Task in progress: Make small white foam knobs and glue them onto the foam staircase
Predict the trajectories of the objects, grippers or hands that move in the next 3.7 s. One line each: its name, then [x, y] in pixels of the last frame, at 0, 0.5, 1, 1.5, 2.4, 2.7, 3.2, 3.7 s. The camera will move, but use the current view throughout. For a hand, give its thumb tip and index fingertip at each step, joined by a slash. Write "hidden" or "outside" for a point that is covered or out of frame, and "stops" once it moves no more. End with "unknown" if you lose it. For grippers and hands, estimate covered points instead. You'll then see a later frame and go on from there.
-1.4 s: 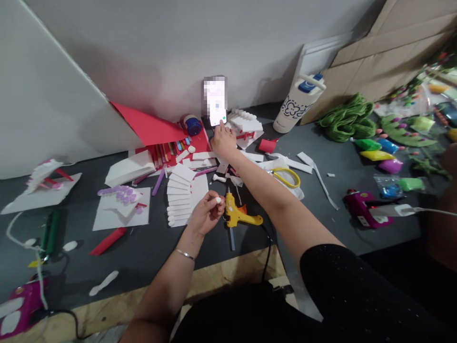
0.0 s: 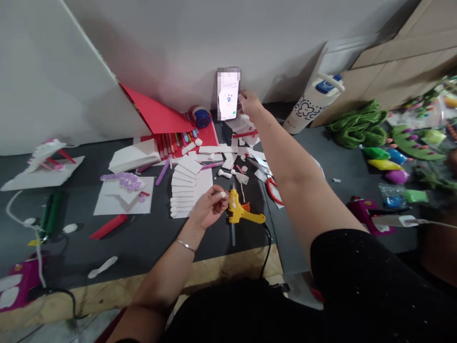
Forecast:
smartphone: [228, 94] [226, 96] [230, 132] [234, 154] [229, 154] [230, 154] [232, 155] [236, 151]
small white foam knob: [224, 194] [223, 195] [215, 188] [204, 153] [221, 190] [218, 187] stops
left hand: [225, 197]/[219, 195] [225, 196]/[219, 194] [218, 188]/[210, 188] [207, 152]/[203, 154] [225, 191]/[215, 190] [221, 188]/[213, 188] stops
right hand: [233, 94]/[230, 99] [234, 96]/[229, 99] [240, 130]/[234, 132] [247, 151]/[240, 153] [237, 147]/[234, 151] [239, 149]/[237, 152] [242, 150]/[238, 153] [247, 146]/[242, 150]

